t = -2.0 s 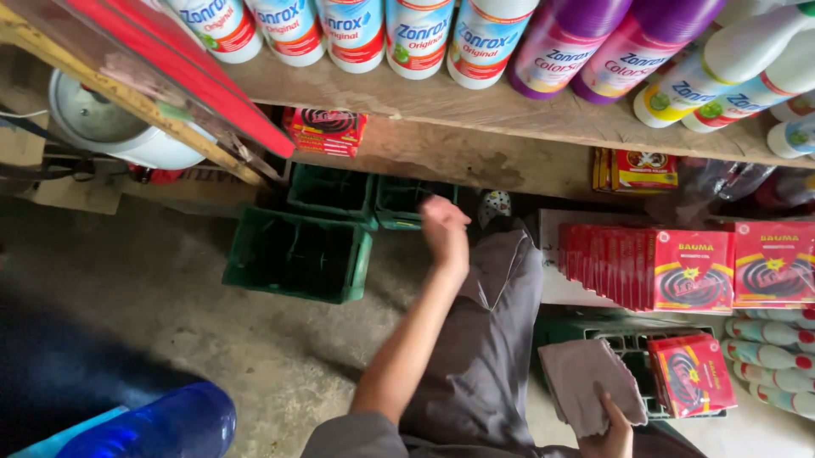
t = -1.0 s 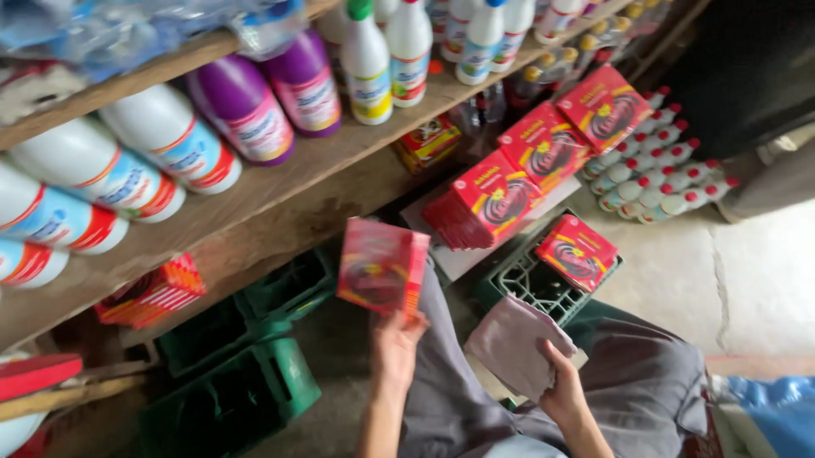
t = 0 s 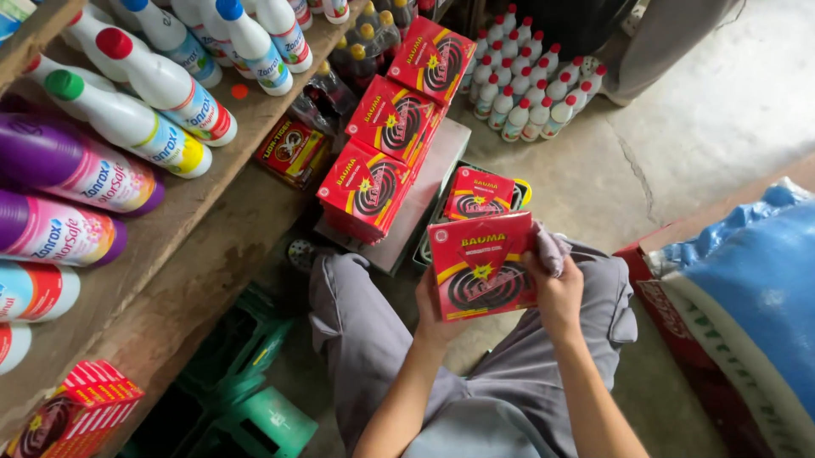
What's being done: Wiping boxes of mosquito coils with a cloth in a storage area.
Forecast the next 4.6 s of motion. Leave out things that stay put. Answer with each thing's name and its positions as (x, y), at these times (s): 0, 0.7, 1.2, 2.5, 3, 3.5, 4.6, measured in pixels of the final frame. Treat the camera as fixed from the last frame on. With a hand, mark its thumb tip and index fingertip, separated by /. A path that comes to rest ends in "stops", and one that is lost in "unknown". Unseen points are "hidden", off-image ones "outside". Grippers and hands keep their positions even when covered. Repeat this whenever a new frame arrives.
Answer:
grayish-purple cloth: (550, 248) (469, 269) (427, 288) (453, 251) (464, 179) (516, 232) (469, 233)
red mosquito coil box: (484, 265) (457, 282) (469, 275) (441, 224) (443, 241) (456, 224) (439, 233)
left hand: (460, 274)/(472, 254) (416, 279)/(454, 260) (428, 286)/(443, 265) (396, 213)/(437, 192) (396, 234)/(432, 205) (412, 214)/(421, 196) (396, 235)/(429, 219)
right hand: (526, 253)/(534, 233) (477, 324)/(463, 276) (432, 337)/(405, 289) (439, 289)/(441, 236) (449, 197)/(462, 162) (489, 234)/(483, 222) (453, 269)/(458, 225)

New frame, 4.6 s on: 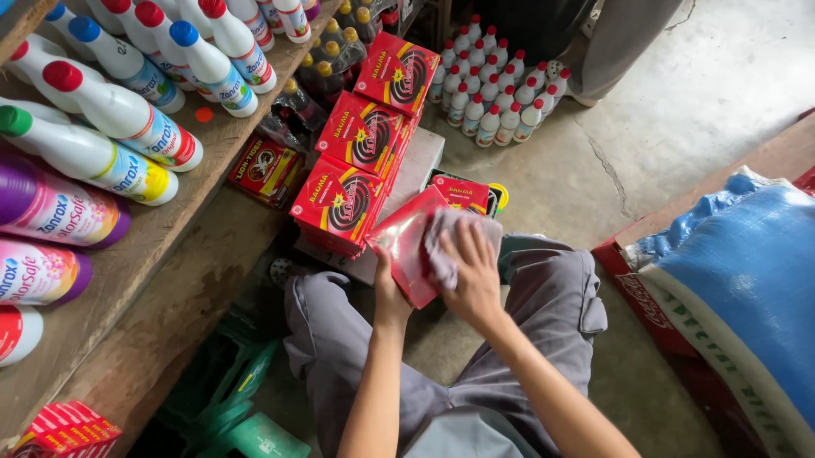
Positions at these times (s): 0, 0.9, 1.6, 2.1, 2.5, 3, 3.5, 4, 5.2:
grayish-purple cloth: (452, 242) (502, 251) (444, 250) (495, 268) (517, 274) (530, 255) (518, 252) (501, 253) hidden
red mosquito coil box: (420, 246) (435, 251) (458, 286) (441, 276) (461, 256) (457, 219) (464, 208) (455, 205) (455, 205)
left hand: (380, 248)/(413, 230) (377, 238)/(409, 221) (419, 271)/(433, 259) (420, 268)/(429, 256) (441, 274)/(443, 263) (442, 239)/(441, 234) (449, 224)/(442, 219) (437, 229)/(427, 217) (98, 444)/(129, 439)
right hand: (439, 279)/(441, 235) (479, 257)/(477, 238) (429, 288)/(435, 247) (478, 279)/(483, 274) (498, 278)/(497, 270) (525, 263)/(527, 271) (515, 261)/(517, 267) (519, 254)/(509, 250) unknown

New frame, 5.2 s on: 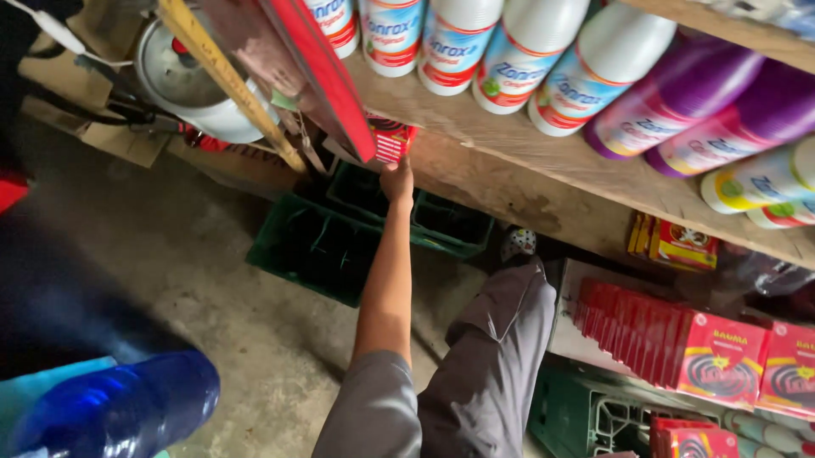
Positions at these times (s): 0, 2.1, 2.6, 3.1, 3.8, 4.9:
red mosquito coil box: (388, 131) (483, 200) outside outside outside outside
left hand: (404, 151)/(404, 168) (482, 234)/(484, 231) outside outside (686, 444)/outside outside

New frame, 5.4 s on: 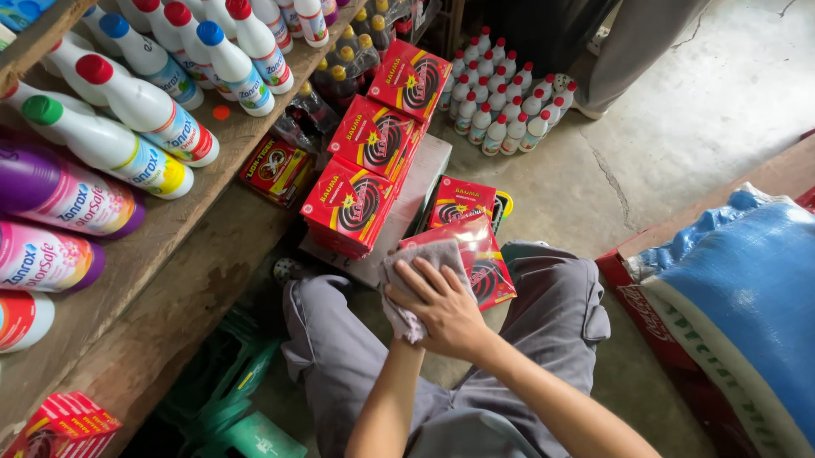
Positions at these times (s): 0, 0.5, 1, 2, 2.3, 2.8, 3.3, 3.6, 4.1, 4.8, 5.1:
grayish-purple cloth: (418, 282) (458, 230) (416, 267) (502, 275) (446, 283) (445, 258) (479, 238) (493, 287) (455, 292) (478, 246) (445, 273)
red mosquito coil box: (461, 265) (428, 271) (466, 275) (450, 245) (468, 271) (462, 314) (457, 301) (433, 274) (457, 246) (438, 262) (476, 282)
left hand: (400, 279)/(416, 257) (380, 266)/(414, 245) (394, 282)/(418, 260) (424, 252)/(420, 231) (416, 273)/(441, 253) (432, 290)/(441, 268) (435, 297)/(446, 268) (410, 279)/(417, 251) (406, 268)/(446, 251) (419, 267)/(428, 250) (421, 278)/(449, 266)
right hand: (416, 331)/(389, 286) (446, 260)/(443, 223) (413, 319)/(389, 274) (477, 277)/(488, 251) (431, 339)/(432, 279) (436, 278)/(447, 232) (474, 248)/(485, 226) (481, 281)/(477, 267) (450, 324)/(452, 289) (462, 278)/(471, 240) (440, 309)/(434, 271)

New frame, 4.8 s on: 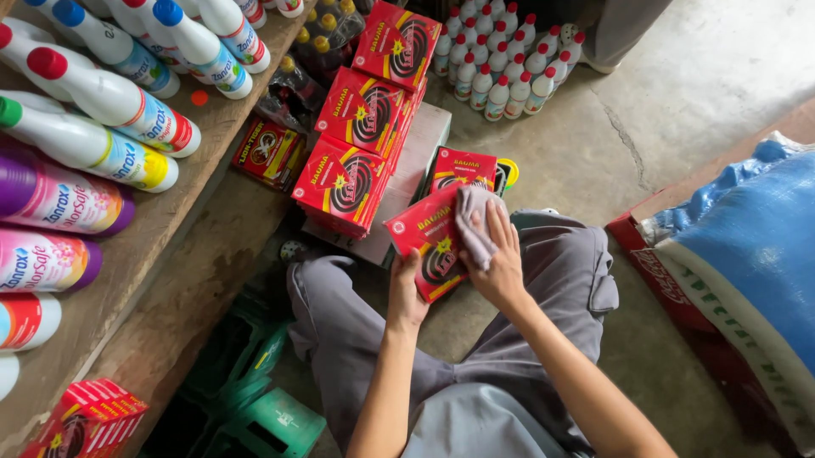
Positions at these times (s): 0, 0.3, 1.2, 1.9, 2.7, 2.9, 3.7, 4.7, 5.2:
grayish-purple cloth: (476, 223) (443, 253) (473, 224) (523, 249) (485, 245) (482, 245) (454, 286) hidden hidden
red mosquito coil box: (434, 243) (477, 260) (447, 265) (472, 231) (467, 184) (466, 184) (446, 188) stops
red mosquito coil box: (66, 430) (66, 430) (66, 430) (66, 430) (66, 430) (66, 430) (66, 430) outside (88, 448)
left hand: (414, 249)/(424, 230) (418, 260)/(448, 245) (437, 265)/(436, 247) (451, 256)/(448, 251) (449, 201)/(437, 199) (447, 202)/(434, 200) (276, 309)/(287, 304) (93, 429)/(116, 434) (131, 414)/(139, 416)
right hand: (461, 258)/(468, 217) (440, 290)/(431, 252) (469, 256)/(468, 222) (504, 254)/(508, 241) (488, 246)/(484, 244) (491, 243)/(486, 240) (459, 276)/(452, 272) unknown

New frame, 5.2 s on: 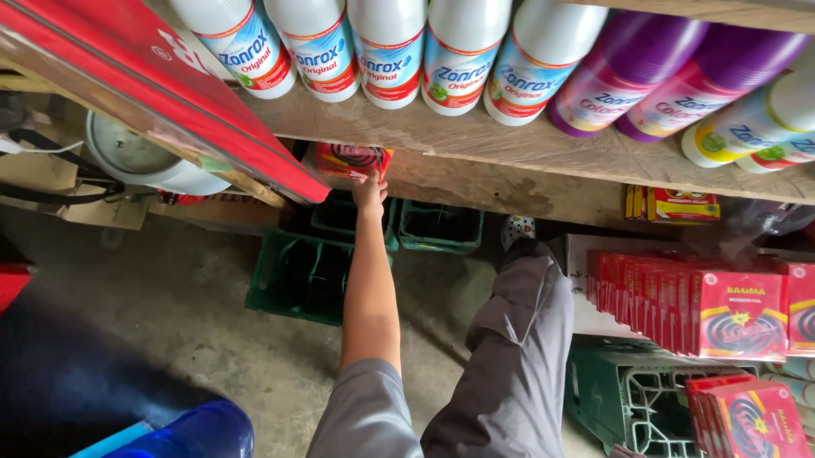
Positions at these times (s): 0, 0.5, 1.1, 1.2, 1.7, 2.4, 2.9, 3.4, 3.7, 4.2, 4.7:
red mosquito coil box: (353, 158) (585, 298) outside outside outside outside outside outside outside outside outside
left hand: (376, 169)/(373, 174) (521, 319)/(526, 319) outside outside (699, 443)/outside (702, 417)/(755, 456) (651, 397)/(695, 421) (652, 409)/(694, 428) (646, 406)/(688, 426) (679, 415)/(728, 439) (747, 443)/outside

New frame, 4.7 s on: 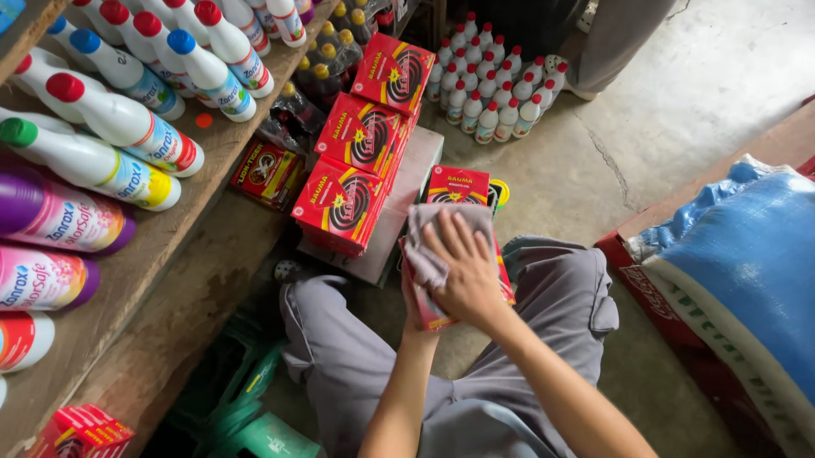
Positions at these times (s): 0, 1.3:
grayish-purple cloth: (442, 244) (498, 258)
red mosquito coil box: (458, 280) (441, 254)
right hand: (427, 277)/(423, 230) (477, 257)/(479, 239)

